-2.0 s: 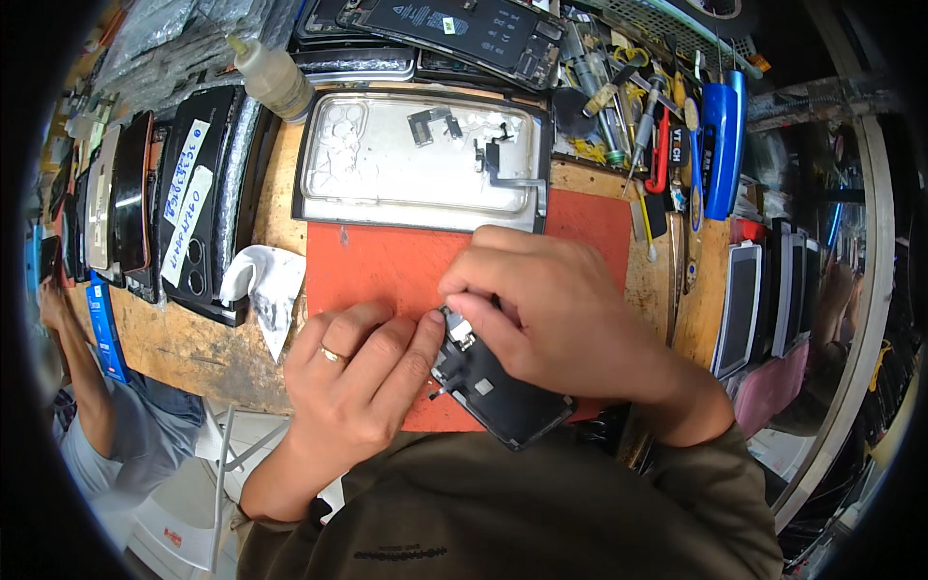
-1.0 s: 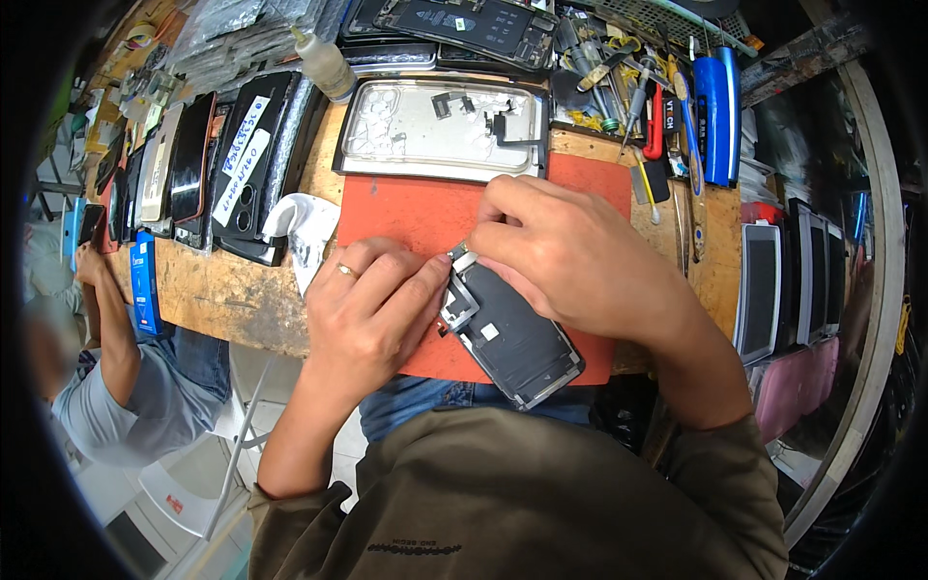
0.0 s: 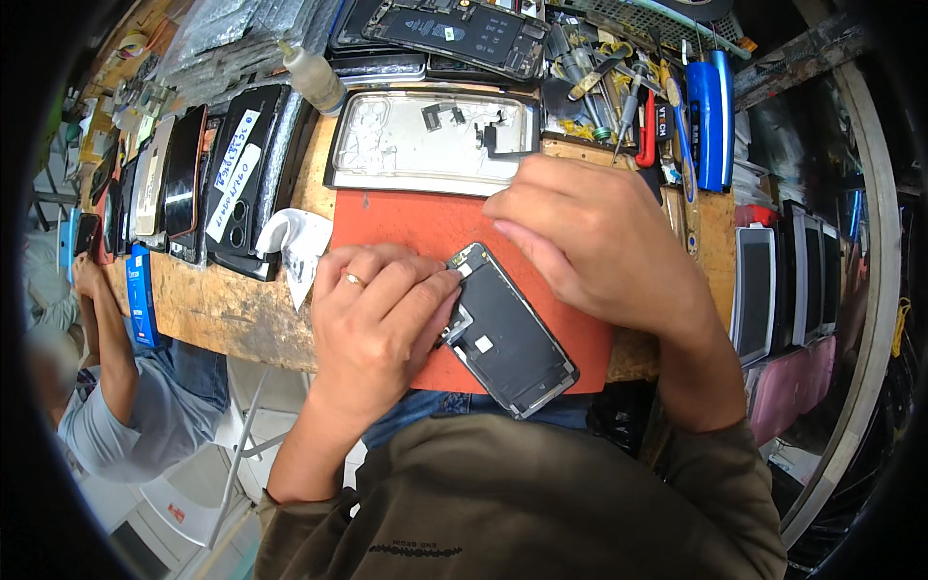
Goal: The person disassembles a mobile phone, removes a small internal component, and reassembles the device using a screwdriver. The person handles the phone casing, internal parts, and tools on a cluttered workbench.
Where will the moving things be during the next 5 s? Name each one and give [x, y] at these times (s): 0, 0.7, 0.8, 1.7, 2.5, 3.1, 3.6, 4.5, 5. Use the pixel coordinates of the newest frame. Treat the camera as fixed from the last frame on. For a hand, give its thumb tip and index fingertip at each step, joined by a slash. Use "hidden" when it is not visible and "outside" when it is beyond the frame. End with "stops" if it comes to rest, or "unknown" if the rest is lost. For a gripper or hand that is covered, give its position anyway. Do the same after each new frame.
black phone screen assembly: [500, 331] [504, 346] [501, 341] [509, 352] stops
small earpiece speaker flex component: [461, 267] [454, 271] [454, 274] [442, 302] [450, 328] [473, 267] [463, 279] [460, 292] [465, 287]
left hand: [440, 298]/[444, 278] [444, 298]/[444, 276] [444, 294]/[435, 268] [440, 312]/[429, 296] [429, 334]/[431, 315] [453, 332]/[446, 311] [434, 335]/[422, 316] [447, 305]/[436, 293] [455, 304]/[445, 299]
right hand: [517, 218]/[510, 202] [484, 273]/[480, 265] [485, 271]/[483, 265] [471, 310]/[463, 292] [479, 328]/[470, 320] [495, 319]/[494, 314] [475, 330]/[477, 325] [477, 303]/[472, 287] [499, 303]/[486, 278]

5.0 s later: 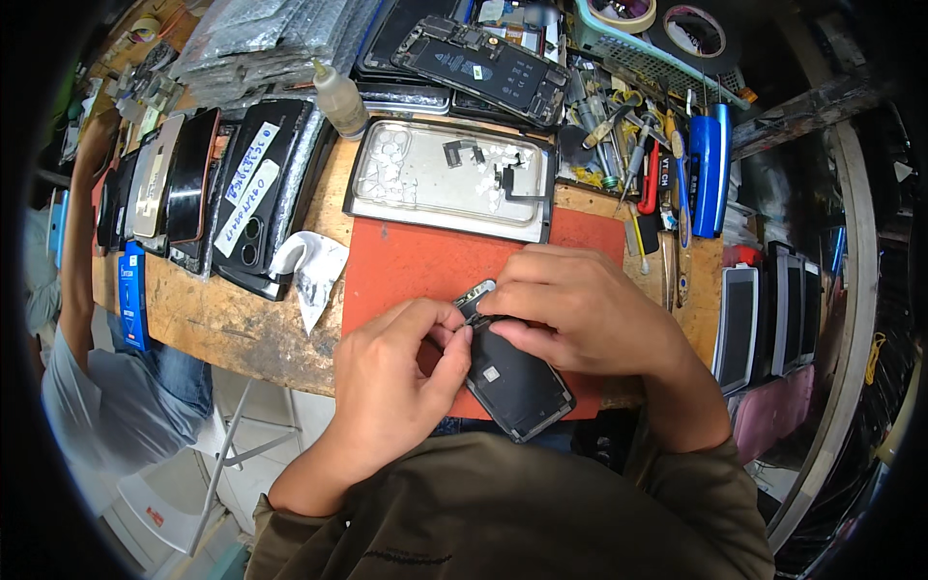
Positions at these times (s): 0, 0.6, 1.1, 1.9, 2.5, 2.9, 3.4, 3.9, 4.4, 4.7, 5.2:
black phone screen assembly: [512, 374] [508, 376] [506, 375] [506, 364] [505, 360] [505, 352] [502, 353] [499, 355] [504, 355] [510, 372] [515, 350]
small earpiece speaker flex component: [473, 319] [465, 305] [465, 313] [466, 299] [465, 285] [466, 282] [469, 282] [465, 284] [470, 285] hidden hidden
brass precision screwdriver: hidden hidden hidden hidden hidden hidden hidden hidden hidden [500, 313] [522, 297]
left hand: [462, 334]/[453, 329] [451, 324]/[440, 316] [441, 330]/[438, 312] [448, 319]/[455, 306] [448, 303]/[452, 295] [432, 298]/[452, 288] [454, 318]/[454, 286] [432, 336]/[452, 287] [441, 347]/[455, 291] [450, 349]/[465, 295] [451, 318]/[474, 284]
right hand: [504, 335]/[495, 312] [502, 328]/[497, 315] [491, 325]/[492, 315] [703, 134]/[707, 136] [656, 129]/[652, 115] [623, 154]/[621, 138] [622, 166]/[624, 141] [623, 147]/[639, 140] [673, 121]/[661, 122] [482, 343]/[501, 326] [488, 324]/[507, 316]

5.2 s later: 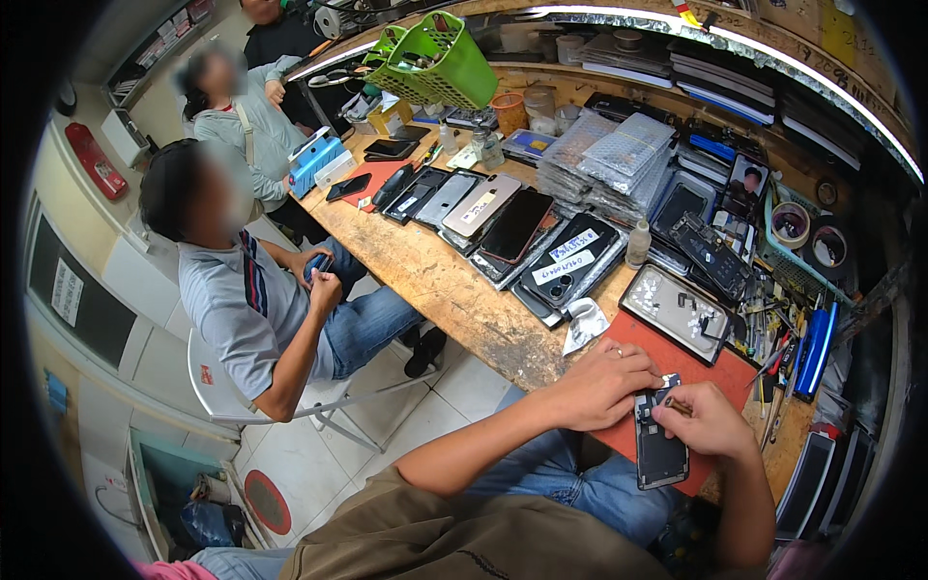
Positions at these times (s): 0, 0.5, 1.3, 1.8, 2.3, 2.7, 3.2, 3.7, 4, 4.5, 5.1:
brass precision screwdriver: [677, 407] [669, 404] [656, 398] [664, 394] [665, 398] [675, 398] [678, 400] [677, 400] [673, 393] [701, 376] [712, 359]
left hand: [630, 402]/[655, 385] [613, 394]/[648, 381] [617, 395]/[639, 383] [617, 394]/[641, 382] [623, 415]/[646, 386] [640, 423]/[652, 389] [644, 423]/[654, 388] [641, 421]/[651, 387] [633, 432]/[650, 385] [626, 414]/[647, 383] [625, 400]/[646, 386]
right hand: [650, 416]/[660, 420] [650, 407]/[654, 401] [639, 407]/[651, 388] [650, 401]/[652, 386] [642, 407]/[647, 392] [650, 411]/[658, 393] [656, 415]/[662, 395] [661, 411]/[662, 391] [654, 398]/[649, 384] [678, 375]/[672, 361] [709, 360]/[712, 347]

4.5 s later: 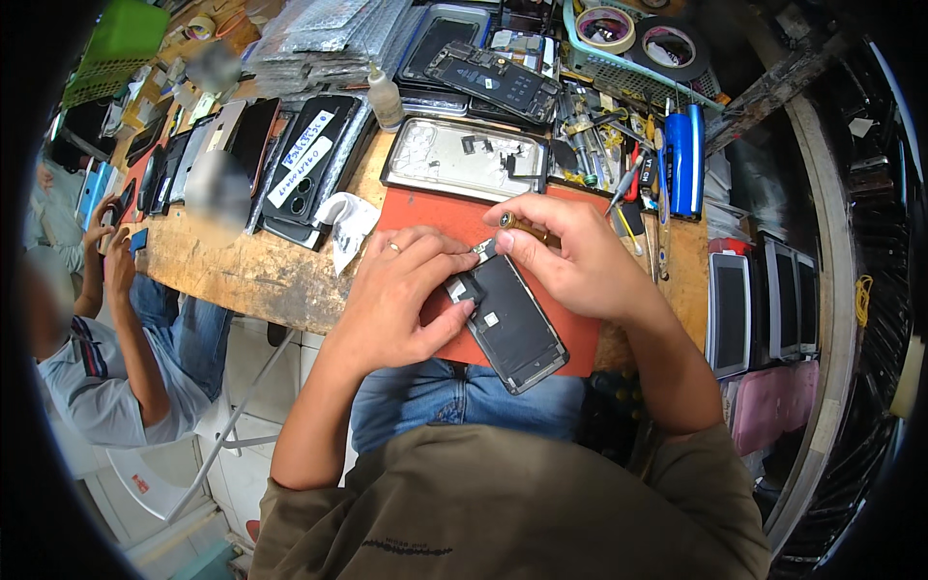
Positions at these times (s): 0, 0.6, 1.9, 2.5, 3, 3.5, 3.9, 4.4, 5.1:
small earpiece speaker flex component: [483, 254] [481, 256] [481, 275] [480, 283] [482, 278] [480, 269] stops
brass precision screwdriver: [532, 231] [534, 209] [657, 150] [590, 164] [580, 168] [549, 200] [533, 213] [534, 222] [535, 220]
left hand: [458, 308]/[467, 262] [450, 292]/[468, 265] [470, 296]/[470, 280] [469, 305]/[468, 288] [473, 297]/[468, 283] [474, 284]/[466, 273] [470, 270]/[463, 249] [470, 271]/[464, 258] [473, 277]/[459, 257]
right hand: [499, 241]/[487, 225] [531, 211]/[528, 194] [620, 151]/[620, 156] [580, 165]/[612, 118] [567, 170]/[587, 138] [539, 191]/[555, 165] [517, 203]/[533, 179] [519, 218]/[539, 189] [509, 226]/[526, 196]

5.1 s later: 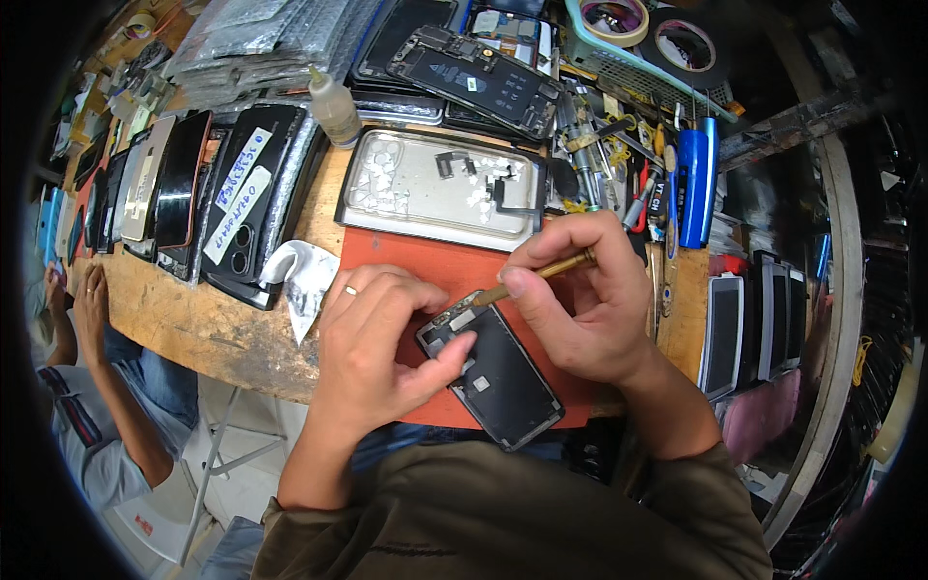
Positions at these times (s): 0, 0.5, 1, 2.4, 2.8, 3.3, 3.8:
brass precision screwdriver: [534, 275] hidden hidden [495, 193] [503, 232] [493, 255] [547, 183]
left hand: [456, 328]/[439, 311] [459, 338]/[460, 318] [456, 341]/[456, 322] [410, 290]/[410, 278] [406, 276]/[397, 266] [410, 284]/[403, 275] [402, 282]/[397, 279]
right hand: [501, 280]/[522, 245] [515, 303]/[510, 280] [498, 338]/[480, 306] [503, 201]/[496, 145] [526, 236]/[508, 179] [516, 258]/[496, 205] [564, 190]/[577, 133]

